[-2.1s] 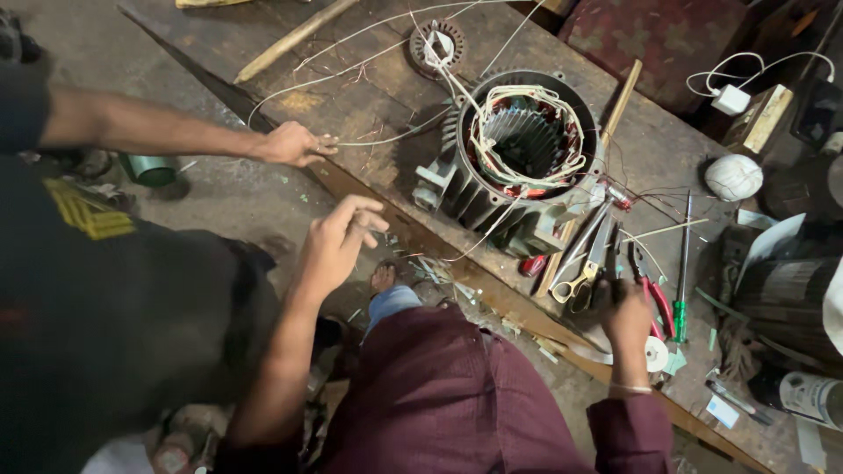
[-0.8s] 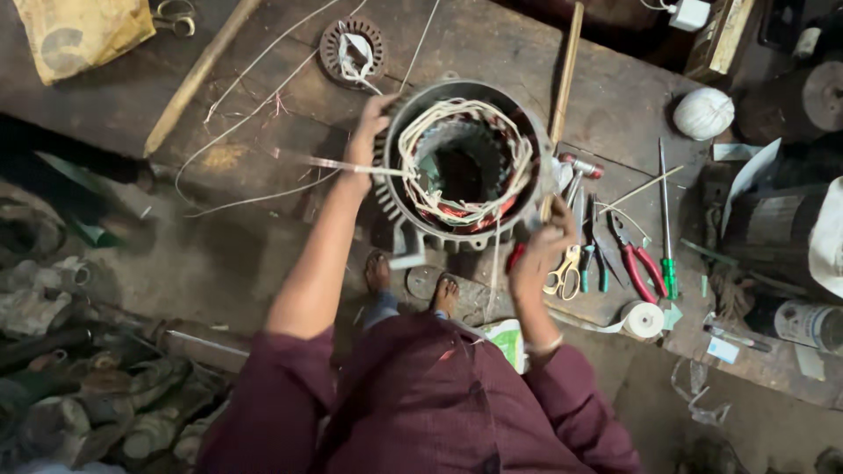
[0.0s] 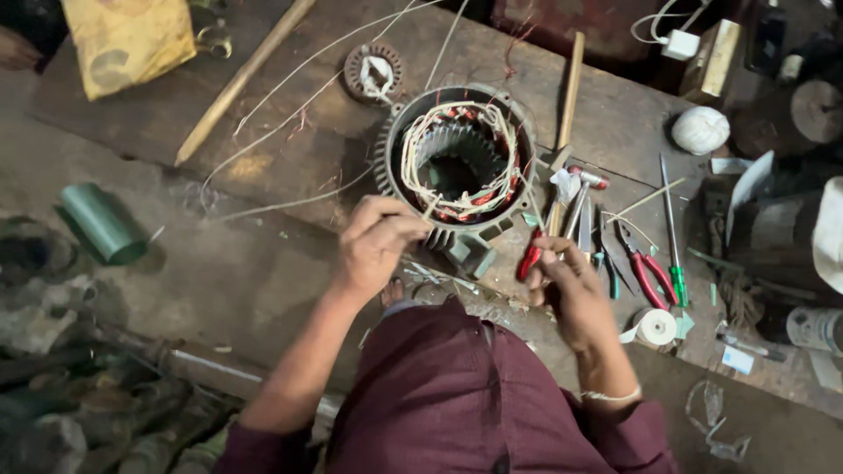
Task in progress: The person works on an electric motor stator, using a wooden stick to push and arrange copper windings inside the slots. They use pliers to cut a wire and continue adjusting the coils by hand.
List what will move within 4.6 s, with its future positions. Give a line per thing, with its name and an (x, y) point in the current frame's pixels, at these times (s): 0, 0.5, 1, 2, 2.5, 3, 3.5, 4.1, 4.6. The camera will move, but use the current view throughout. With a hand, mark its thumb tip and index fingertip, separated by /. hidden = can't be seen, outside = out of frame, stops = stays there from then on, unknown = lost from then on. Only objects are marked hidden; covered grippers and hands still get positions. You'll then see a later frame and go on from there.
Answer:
thin metal scraping blade: hidden (482, 272) (469, 275) hidden hidden hidden hidden (490, 249) (490, 245)
left hand: (416, 227)/(424, 220) (489, 225)/(487, 213) (481, 232)/(495, 209) (487, 234)/(489, 220) (486, 236)/(486, 223) (484, 236)/(483, 223) (479, 232)/(483, 222) stops
right hand: (547, 254)/(537, 248) (491, 257)/(484, 255) (479, 259)/(474, 250) (494, 246)/(505, 239) (480, 258)/(493, 243) (491, 259)/(498, 246) (490, 265)/(505, 251) (513, 247)/(498, 255) (509, 247)/(509, 241)

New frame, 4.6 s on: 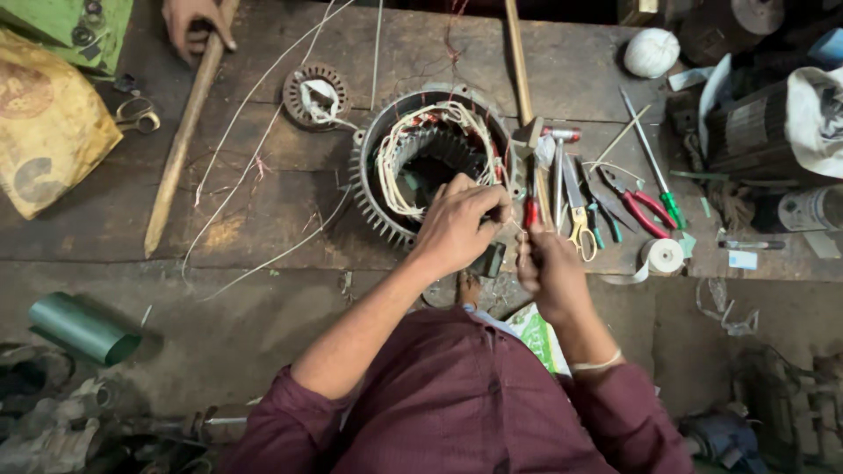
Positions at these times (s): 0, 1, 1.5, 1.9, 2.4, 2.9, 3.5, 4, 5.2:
red-handled pliers: (639, 204) (639, 204) (639, 204) (639, 204) (639, 204) (626, 195) (628, 190) (554, 252) (553, 245)
left hand: (495, 222)/(498, 213) (499, 219)/(496, 215) (502, 217)/(497, 212) (503, 217)/(495, 215) (512, 232)/(501, 218) (533, 239)/(520, 235) (515, 248)/(504, 242) (514, 251)/(504, 245) (512, 244)/(513, 220)
right hand: (531, 228)/(528, 221) (533, 234)/(531, 235) (539, 232)/(529, 245) (535, 229)/(537, 234) (607, 236)/(615, 223) (611, 214)/(623, 195) (628, 198)/(632, 206) (550, 266)/(550, 247) (549, 260)/(538, 246)

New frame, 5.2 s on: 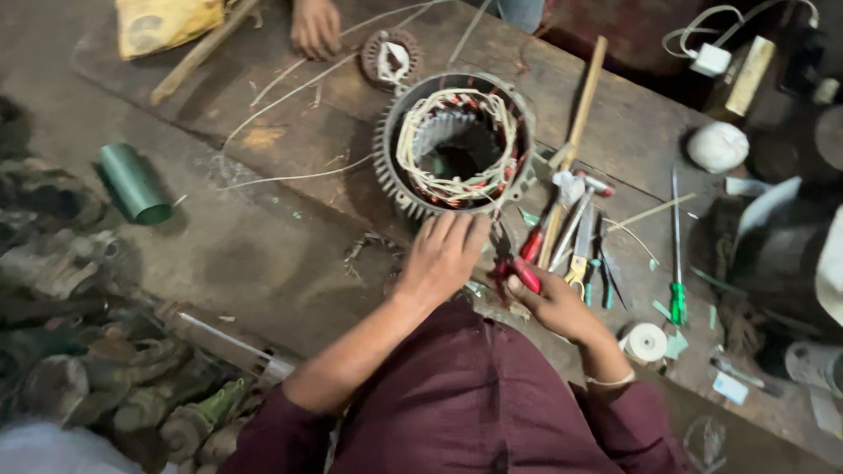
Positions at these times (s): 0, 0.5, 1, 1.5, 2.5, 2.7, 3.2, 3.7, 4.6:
red-handled pliers: (514, 263) (599, 265) (578, 256) (635, 274) (494, 307) (480, 294) (472, 278) (466, 258) (479, 272)
green-handled long-nose pliers: (602, 267) (602, 267) (602, 267) (594, 269) (381, 218) (397, 215) (396, 207) (404, 197) (409, 203)
left hand: (473, 239)/(483, 217) (486, 285)/(491, 285) (309, 153)/(306, 148) (387, 241)/(390, 228) (410, 245)/(389, 238) (415, 242)/(400, 236) (403, 240)/(389, 233) (414, 230)/(404, 222) (418, 235)/(400, 223)
right hand: (511, 286)/(510, 272) (580, 281)/(604, 277) (577, 272)/(595, 271) (620, 287)/(625, 288) (496, 325)/(510, 333) (481, 322)/(486, 322) (476, 314)/(486, 319) (471, 298)/(488, 302) (473, 306)/(498, 286)

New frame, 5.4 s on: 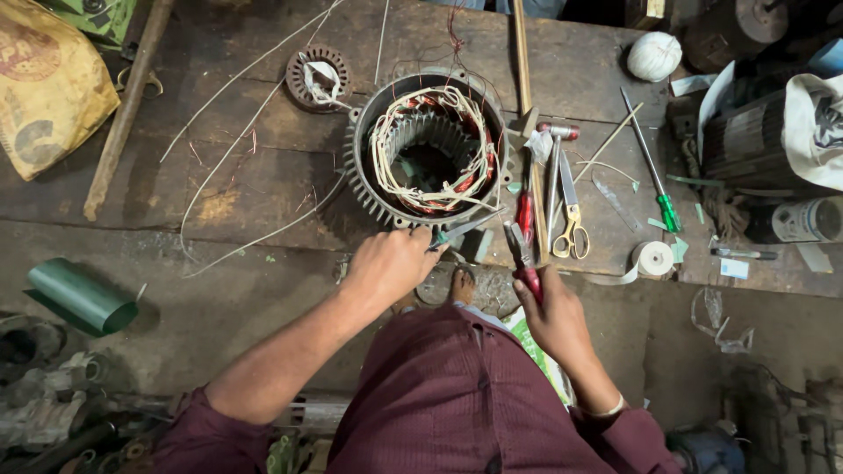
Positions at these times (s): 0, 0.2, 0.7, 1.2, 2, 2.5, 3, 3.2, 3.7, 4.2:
electric motor stator with windings: (429, 151) (429, 151) (429, 151) (429, 151) (429, 151) (429, 151) (447, 143) (439, 150) (425, 138) (434, 130)
red-handled pliers: (526, 269) (520, 267) (531, 275) (523, 280) (556, 267) (615, 212) (617, 179) stops
green-handled long-nose pliers: (448, 236) (446, 237) (447, 239) (448, 237) (462, 270) (519, 241) (580, 209) (605, 196) stops
left hand: (442, 249)/(417, 246) (443, 250)/(418, 245) (444, 253)/(419, 248) (441, 252)/(418, 247) (473, 276)/(455, 273) (504, 241)/(435, 206) (513, 230)/(463, 185) (501, 239)/(460, 195) (466, 238)/(460, 204) (472, 196)/(463, 188)
right hand: (517, 285)/(534, 282) (515, 278)/(537, 271) (523, 295)/(540, 289) (508, 300)/(512, 274) (547, 278)/(542, 258) (594, 230)/(623, 213) (548, 106)/(539, 97) (529, 119)/(530, 109) (490, 207)/(473, 186) (474, 189)/(464, 172)

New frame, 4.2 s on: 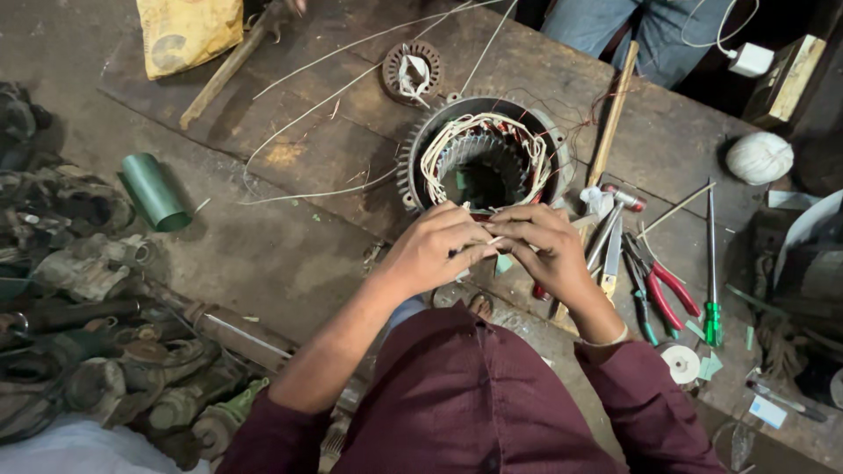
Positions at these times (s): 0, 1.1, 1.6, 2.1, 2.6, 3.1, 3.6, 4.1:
left hand: (490, 254)/(484, 243) (481, 238)/(474, 232) (483, 246)/(481, 225) (483, 226)/(488, 216) (499, 245)/(502, 229) (515, 246)/(509, 233) (516, 231)/(500, 230) (461, 236)/(481, 223)
right hand: (499, 245)/(495, 227) (500, 239)/(504, 226) (500, 240)/(505, 225) (532, 240)/(534, 228) (540, 245)/(543, 232) (547, 242)/(548, 230) (537, 237)/(538, 220) (536, 216)/(524, 206)

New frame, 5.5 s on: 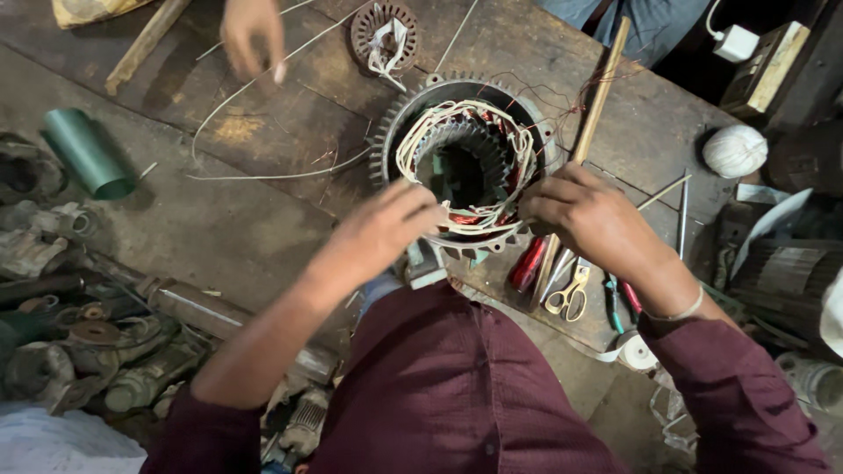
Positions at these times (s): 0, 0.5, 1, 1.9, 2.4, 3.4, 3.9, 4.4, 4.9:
left hand: (429, 229)/(445, 215) (429, 228)/(434, 220) (449, 241)/(469, 223) (434, 210)/(447, 197) (443, 220)/(444, 206) (429, 214)/(437, 203) (457, 224)/(460, 204) (430, 206)/(444, 194) (444, 213)/(448, 204)
right hand: (548, 225)/(525, 209) (545, 234)/(516, 223) (545, 210)/(535, 195) (530, 213)/(518, 192) (497, 225)/(486, 211) (478, 224)/(476, 207) (501, 231)/(489, 208) (511, 223)/(501, 205) (546, 176)/(536, 162)

